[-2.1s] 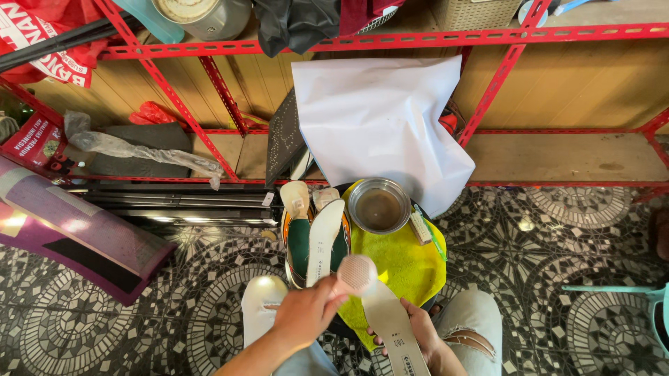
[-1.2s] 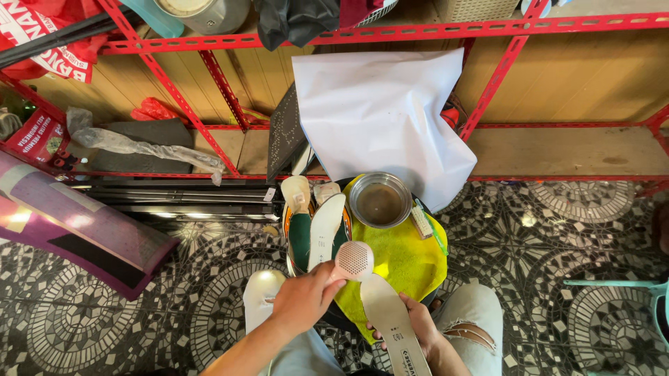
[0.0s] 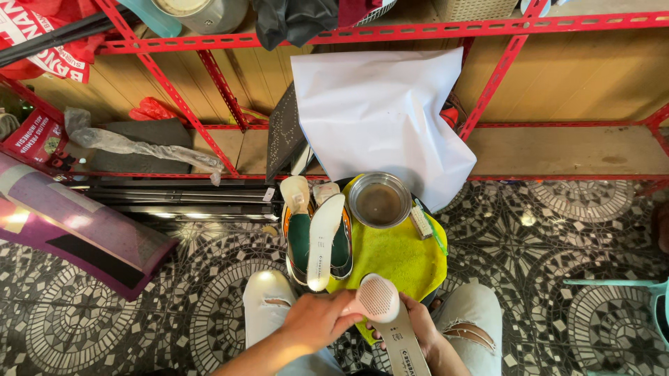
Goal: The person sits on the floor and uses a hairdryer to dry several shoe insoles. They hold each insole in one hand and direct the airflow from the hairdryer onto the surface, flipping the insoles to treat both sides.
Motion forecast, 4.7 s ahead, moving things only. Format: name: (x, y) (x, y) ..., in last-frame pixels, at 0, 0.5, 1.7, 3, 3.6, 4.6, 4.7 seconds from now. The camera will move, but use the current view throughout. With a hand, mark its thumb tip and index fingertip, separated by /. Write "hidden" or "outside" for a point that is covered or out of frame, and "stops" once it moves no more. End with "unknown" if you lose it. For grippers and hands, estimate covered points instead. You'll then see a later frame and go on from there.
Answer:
pale pink hairdryer: (375, 299) (377, 300) (353, 264) (361, 274) (368, 280) (435, 310) (435, 309)
white insole with grey underside: (397, 334) (398, 336) (394, 328) (384, 314) (388, 304) (390, 299) (389, 298)
left hand: (361, 315)/(357, 297) (361, 317)/(354, 298) (342, 285)/(334, 270) (352, 297)/(350, 295) (367, 314)/(359, 295) (398, 303)/(364, 289) (397, 301)/(371, 292)
right hand: (397, 292)/(366, 310) (397, 291)/(366, 311) (398, 292)/(368, 307) (382, 278)/(387, 272) (417, 282)/(394, 277) (427, 315)/(415, 333) (427, 313)/(415, 334)

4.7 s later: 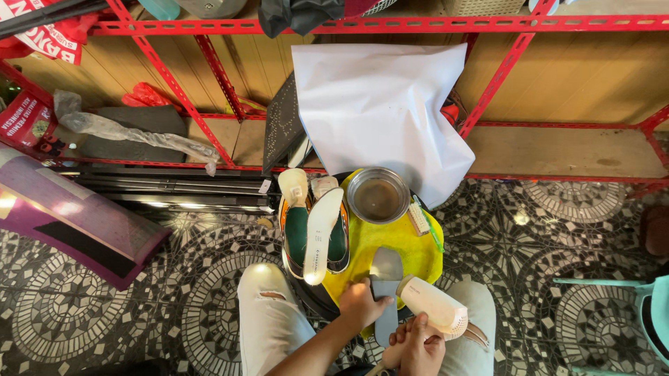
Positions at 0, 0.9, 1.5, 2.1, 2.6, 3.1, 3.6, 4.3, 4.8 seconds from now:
pale pink hairdryer: (433, 307) (415, 299) (410, 290) (410, 283) (405, 280) (398, 283) (408, 279) (404, 284) (404, 286)
white insole with grey underside: (386, 295) (358, 295) (358, 300) (360, 301) (360, 304) (359, 306) (358, 301) (354, 302) (351, 303)
left hand: (393, 298)/(368, 289) (362, 289)/(374, 279) (333, 271)/(370, 252) (341, 267)/(378, 256) (353, 274)/(374, 289) (354, 275)/(373, 289) (356, 279)/(373, 293) (358, 281)/(368, 292) (358, 282)/(367, 301)
right hand: (424, 311)/(412, 331) (404, 306)/(400, 327) (397, 300)/(391, 326) (398, 293)/(394, 296) (393, 293)/(393, 304) (388, 298)/(392, 329) (396, 293)/(392, 305) (393, 300)/(396, 329) (392, 303)/(392, 299)

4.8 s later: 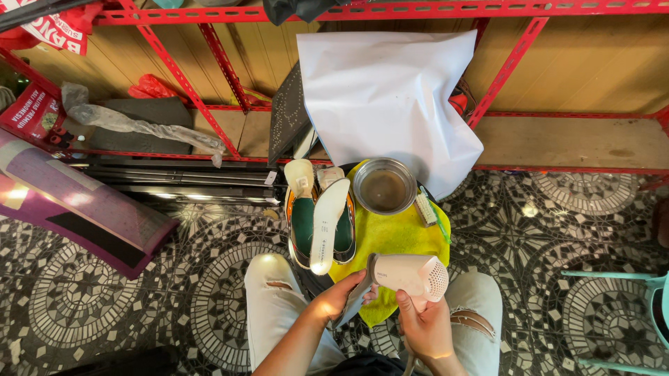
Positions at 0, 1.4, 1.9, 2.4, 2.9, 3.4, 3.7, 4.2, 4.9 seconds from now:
pale pink hairdryer: (411, 276) (421, 274) (403, 275) (414, 277) (413, 285) (435, 283) (440, 285) (426, 291) (422, 288)
white insole with grey underside: (358, 292) (350, 262) (357, 268) (361, 265) (356, 265) (359, 265) (358, 270) (336, 265) (337, 269)
left hand: (364, 272)/(373, 291) (353, 262)/(351, 250) (345, 278)/(352, 249) (336, 272)/(355, 244) (310, 270)/(350, 248) (301, 264)/(335, 245) (304, 266)/(352, 248) (354, 267)/(346, 246) (355, 273)/(354, 247)
right hand: (399, 293)/(398, 289) (411, 288)/(409, 295) (390, 289)/(393, 276) (400, 292)/(405, 274) (398, 301)/(406, 286) (418, 295)/(404, 300) (427, 298)/(401, 311) (408, 308)/(404, 321) (405, 302)/(406, 311)

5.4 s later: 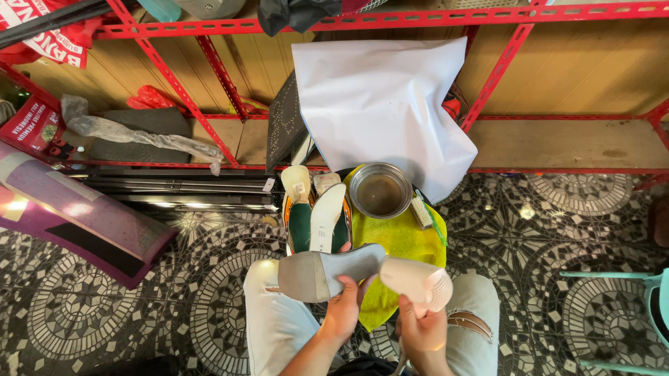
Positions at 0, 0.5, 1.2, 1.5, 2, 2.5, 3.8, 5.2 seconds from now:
pale pink hairdryer: (417, 283) (427, 279) (425, 278) (422, 283) (399, 303) (414, 292) (417, 290) (427, 289)
white insole with grey underside: (331, 272) (332, 270) (333, 269) (322, 259) (327, 250) (329, 250) (327, 246) (339, 255)
left hand: (343, 271)/(347, 247) (347, 272)/(353, 249) (349, 271)/(355, 249) (302, 267)/(346, 254) (294, 258)/(348, 251) (297, 252)/(351, 248) (298, 256)/(341, 239) (343, 261)/(353, 248)
right hand: (401, 297)/(403, 306) (412, 291)/(411, 295) (409, 289)/(411, 285) (408, 298)/(405, 315) (385, 323)/(384, 297) (401, 308)/(403, 293) (402, 306)/(412, 289) (411, 307)/(417, 299)

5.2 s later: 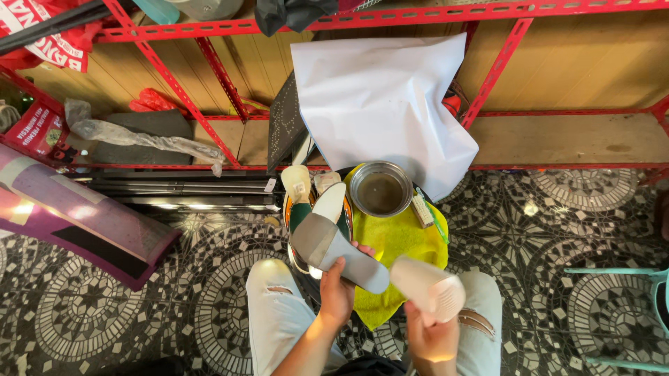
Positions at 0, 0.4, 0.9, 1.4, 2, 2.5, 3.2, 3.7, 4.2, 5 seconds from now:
pale pink hairdryer: (428, 287) (414, 296) (429, 286) (407, 300) (425, 283) (409, 298) (413, 294) (439, 277) (418, 279) (437, 270)
white insole with grey underside: (339, 254) (353, 258) (357, 274) (361, 282) (362, 284) (362, 286) (365, 289) (369, 292) stops
left hand: (342, 260)/(353, 247) (336, 255)/(346, 238) (321, 258)/(372, 256) (329, 261)/(375, 260) (339, 261)/(379, 270) (341, 263)/(377, 262) (347, 266)/(379, 287) (354, 272)/(388, 276) (358, 273)/(385, 288) (369, 278)/(381, 290)
right hand: (412, 305)/(417, 297) (400, 315)/(408, 301) (414, 302)/(413, 298) (393, 320)/(399, 298) (406, 304)/(413, 292) (395, 318)/(400, 299) (399, 316)/(407, 303) (422, 290)/(420, 293) (406, 296)/(406, 308) (419, 288)/(418, 282)

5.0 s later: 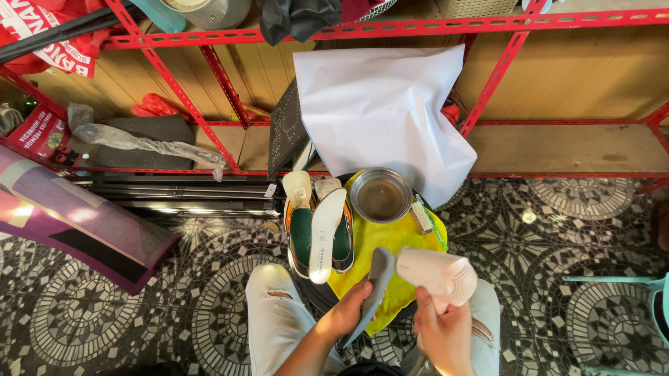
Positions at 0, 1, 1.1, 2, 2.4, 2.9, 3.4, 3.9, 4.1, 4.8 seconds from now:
pale pink hairdryer: (437, 275) (412, 285) (403, 286) (407, 274) (414, 276) (423, 276) (407, 269) (402, 269) (419, 260) (426, 264)
left hand: (370, 283)/(382, 295) (338, 258)/(368, 262) (335, 260)/(368, 253) (352, 258)/(384, 277) (361, 257)/(374, 253) (356, 259)/(372, 272) (350, 256)/(382, 272) (349, 254)/(379, 261) (348, 253)/(380, 265) (356, 253)/(357, 244)
right hand: (419, 292)/(418, 287) (398, 306)/(404, 286) (392, 306)/(395, 288) (392, 289)/(385, 287) (401, 293)/(401, 286) (405, 292)/(408, 300) (393, 283)/(398, 276) (389, 283)/(388, 280) (404, 270)/(408, 274) (411, 277)/(419, 266)

